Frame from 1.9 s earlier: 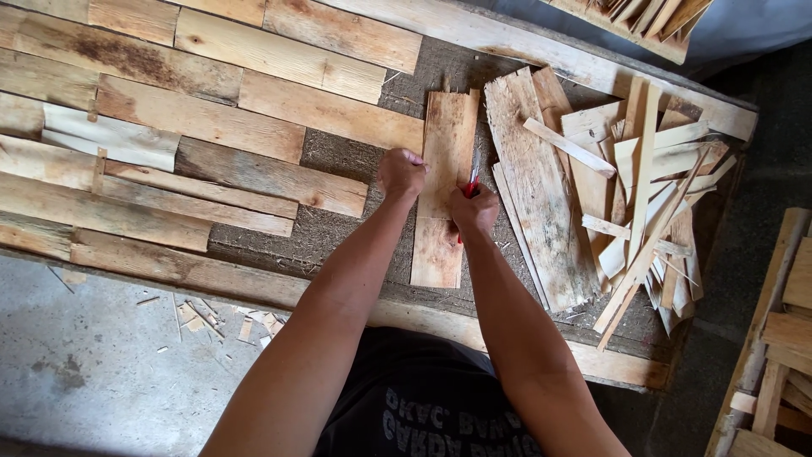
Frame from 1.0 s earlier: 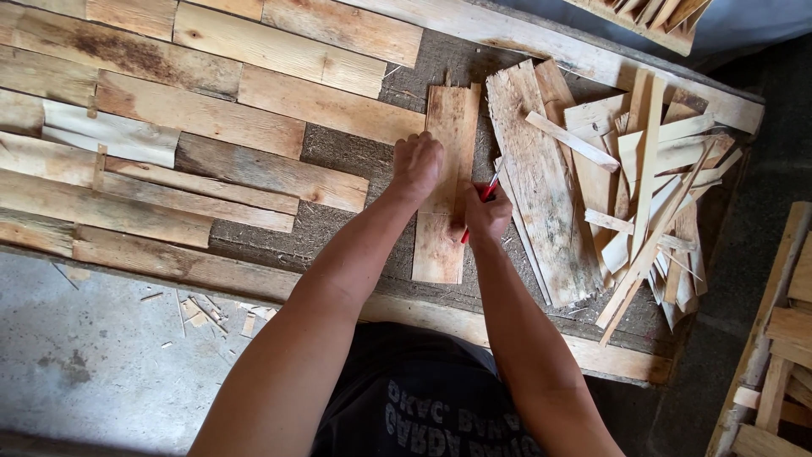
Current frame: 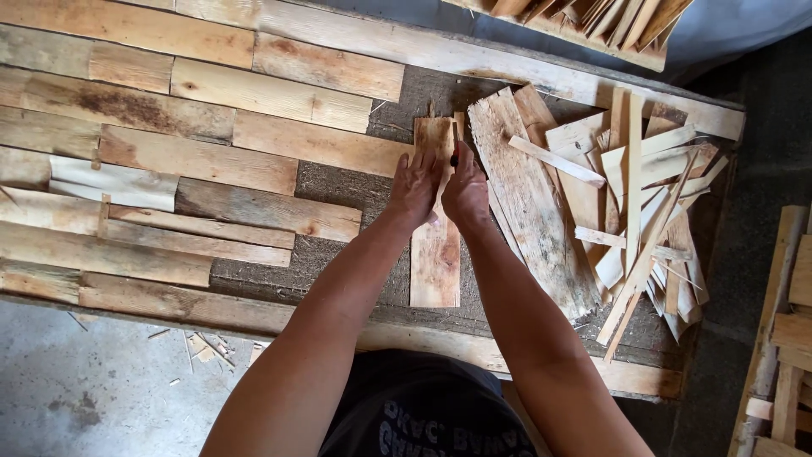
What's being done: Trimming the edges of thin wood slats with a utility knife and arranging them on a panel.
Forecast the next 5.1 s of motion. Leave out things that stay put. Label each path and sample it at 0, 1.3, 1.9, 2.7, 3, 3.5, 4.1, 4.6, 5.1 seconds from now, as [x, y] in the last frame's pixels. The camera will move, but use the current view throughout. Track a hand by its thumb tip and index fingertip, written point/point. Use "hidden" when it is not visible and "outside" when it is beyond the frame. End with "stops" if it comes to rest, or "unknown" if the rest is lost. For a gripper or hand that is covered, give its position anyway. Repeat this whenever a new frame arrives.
red utility knife: [457, 152] [453, 142] [456, 149] [457, 174] [458, 180] [455, 196] [455, 223] [455, 240] [455, 255]
left hand: [436, 220]/[443, 147] [437, 218]/[446, 142] [436, 215]/[446, 143] [437, 216]/[449, 136] [437, 215]/[449, 140] [434, 213]/[446, 140] [433, 183]/[445, 142] [436, 203]/[447, 145] [440, 220]/[446, 145]
right hand: [460, 171]/[463, 139] [467, 159]/[461, 127] [467, 161]/[461, 136] [470, 189]/[463, 162] [468, 196]/[462, 168] [465, 208]/[461, 185] [464, 237]/[460, 211] [466, 253]/[461, 228] [466, 271]/[460, 244]

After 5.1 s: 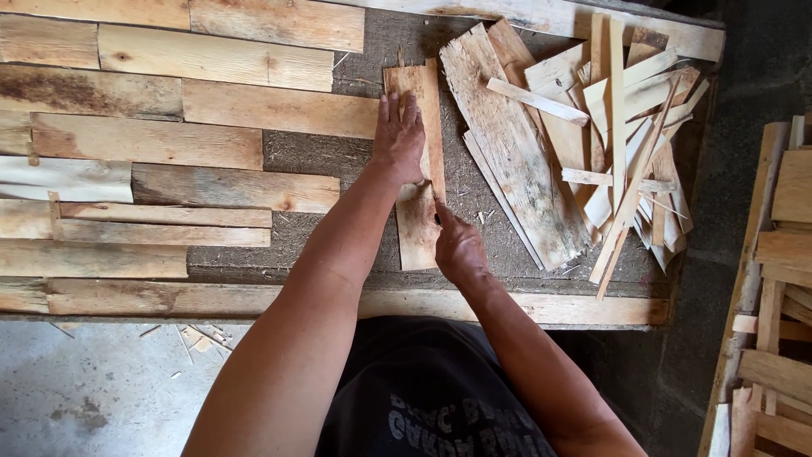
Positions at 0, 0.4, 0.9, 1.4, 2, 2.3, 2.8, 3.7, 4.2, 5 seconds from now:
red utility knife: [438, 215] [440, 227] [445, 150] [427, 99] [426, 101] [428, 122] [431, 156] [436, 211] [441, 228] [449, 181]
right hand: [451, 228]/[441, 202] [453, 244]/[441, 219] [453, 166]/[448, 133] [439, 116]/[433, 79] [439, 114]/[430, 86] [439, 131]/[435, 105] [443, 167]/[432, 139] [451, 226]/[437, 198] [456, 245]/[444, 216] [422, 202]/[459, 165]

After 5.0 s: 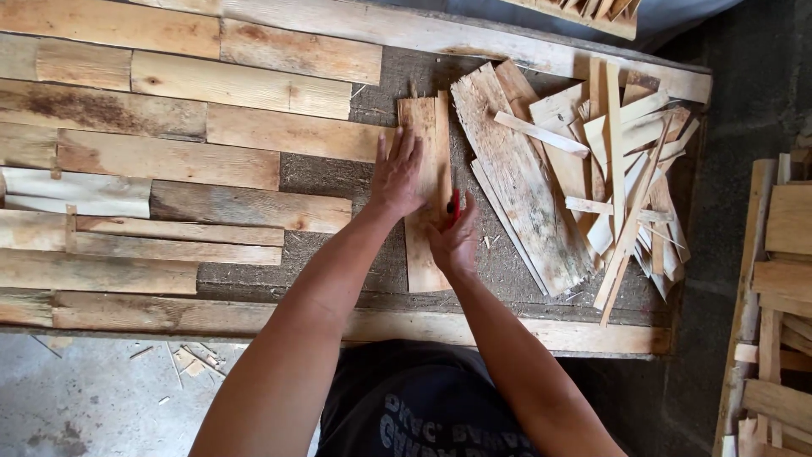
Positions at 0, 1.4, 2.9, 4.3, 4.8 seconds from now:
red utility knife: [454, 206] [485, 224] [474, 229] [446, 224] [454, 223]
short wood slat: [419, 157] [461, 176] [436, 188] [418, 185] [419, 186]
long wood slat with a reddish knot: [429, 197] [428, 190] [422, 126] [418, 119] [419, 120]
left hand: [424, 206]/[420, 135] [422, 268]/[405, 258] [405, 202]/[402, 198] [410, 199]/[404, 187] [408, 198]/[401, 186]
right hand: [427, 225]/[464, 191] [468, 234]/[478, 234] [453, 238]/[456, 233] [439, 240]/[446, 236] [442, 237]/[452, 233]

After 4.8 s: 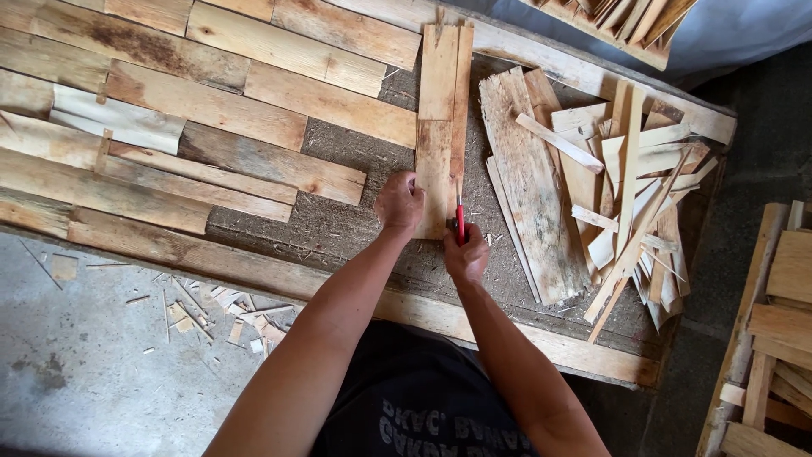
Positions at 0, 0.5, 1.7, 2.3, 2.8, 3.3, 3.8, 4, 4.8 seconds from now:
red utility knife: [459, 221] [456, 212] [454, 210] [467, 206] [460, 167] [457, 165] [455, 168] [454, 175] [454, 199]
left hand: [420, 189]/[416, 176] [416, 192]/[404, 174] [422, 191]/[412, 176] [434, 171]/[439, 179] [433, 191]/[445, 155] [444, 180]/[446, 152] [434, 175]/[447, 153] [433, 180]/[445, 153] [426, 180]/[449, 156]
right hand: [446, 232]/[456, 230] [447, 225]/[451, 223] [445, 222]/[451, 225] [452, 215]/[457, 218] [466, 182]/[467, 156] [459, 181]/[464, 154] [465, 185]/[462, 157] [464, 189]/[462, 167] [460, 211]/[457, 191]

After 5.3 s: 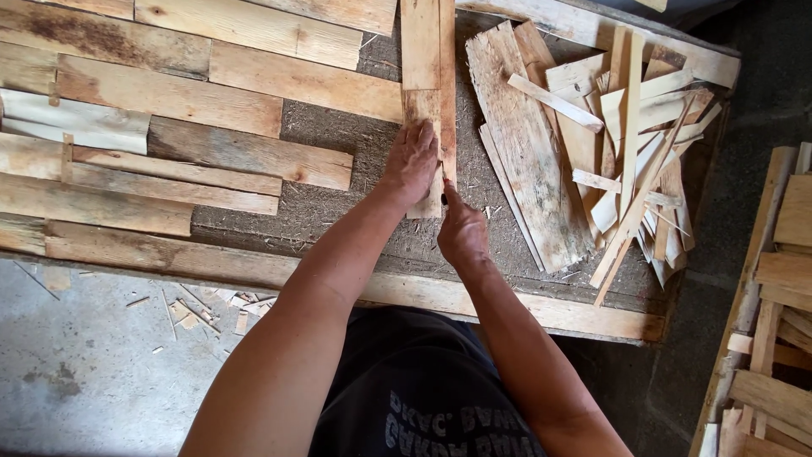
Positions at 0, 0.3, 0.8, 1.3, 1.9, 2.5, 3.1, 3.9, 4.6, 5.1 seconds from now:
red utility knife: [445, 193] [448, 197] [450, 168] [444, 170] [444, 188] [444, 203] [444, 218] [447, 138] [441, 142] [440, 165]
left hand: [423, 155]/[433, 128] [428, 155]/[428, 125] [420, 160]/[436, 127] [412, 157]/[434, 126] [420, 161]/[432, 127] [430, 168]/[431, 125] [427, 172]/[429, 126] [427, 182]/[425, 131] stops
right hand: [453, 202]/[448, 181] [459, 208]/[456, 182] [457, 180]/[455, 160] [453, 181]/[449, 161] [455, 200]/[447, 180] [455, 216]/[450, 196] [454, 228]/[449, 206] [457, 153]/[454, 128] [451, 155]/[447, 136] [450, 177]/[445, 156]

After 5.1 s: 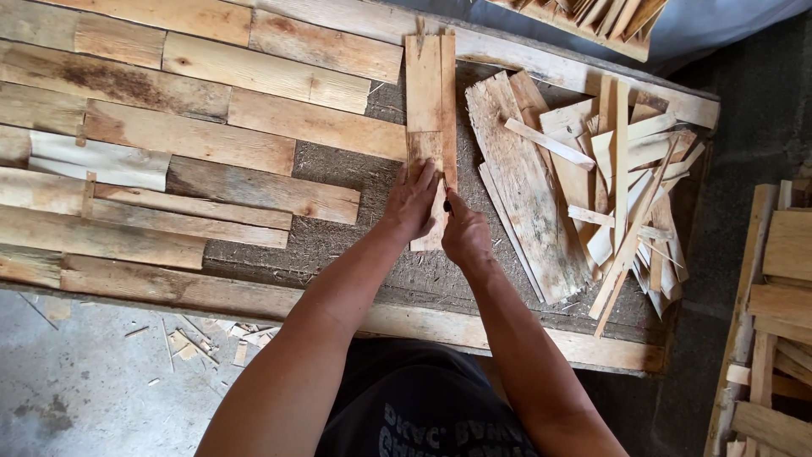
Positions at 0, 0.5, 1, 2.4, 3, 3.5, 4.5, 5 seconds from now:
red utility knife: [447, 201] [445, 223] [448, 262] [449, 183] [449, 212] [474, 275] [524, 265] [524, 265]
short wood slat: [426, 190] [426, 190] [426, 190] [426, 190] [426, 190] [426, 190] [424, 205] [606, 188]
left hand: [430, 215]/[435, 166] [431, 208]/[433, 169] [434, 220]/[437, 167] [431, 220]/[434, 172] [432, 219]/[436, 174] [434, 227]/[436, 174] [444, 214]/[377, 185] [451, 210]/[414, 192]
right hand: [457, 212]/[451, 192] [454, 237]/[449, 214] [460, 274]/[451, 256] [458, 191]/[455, 176] [456, 225]/[452, 204] [485, 294]/[473, 263] [468, 266]/[469, 249] [597, 237]/[596, 226]

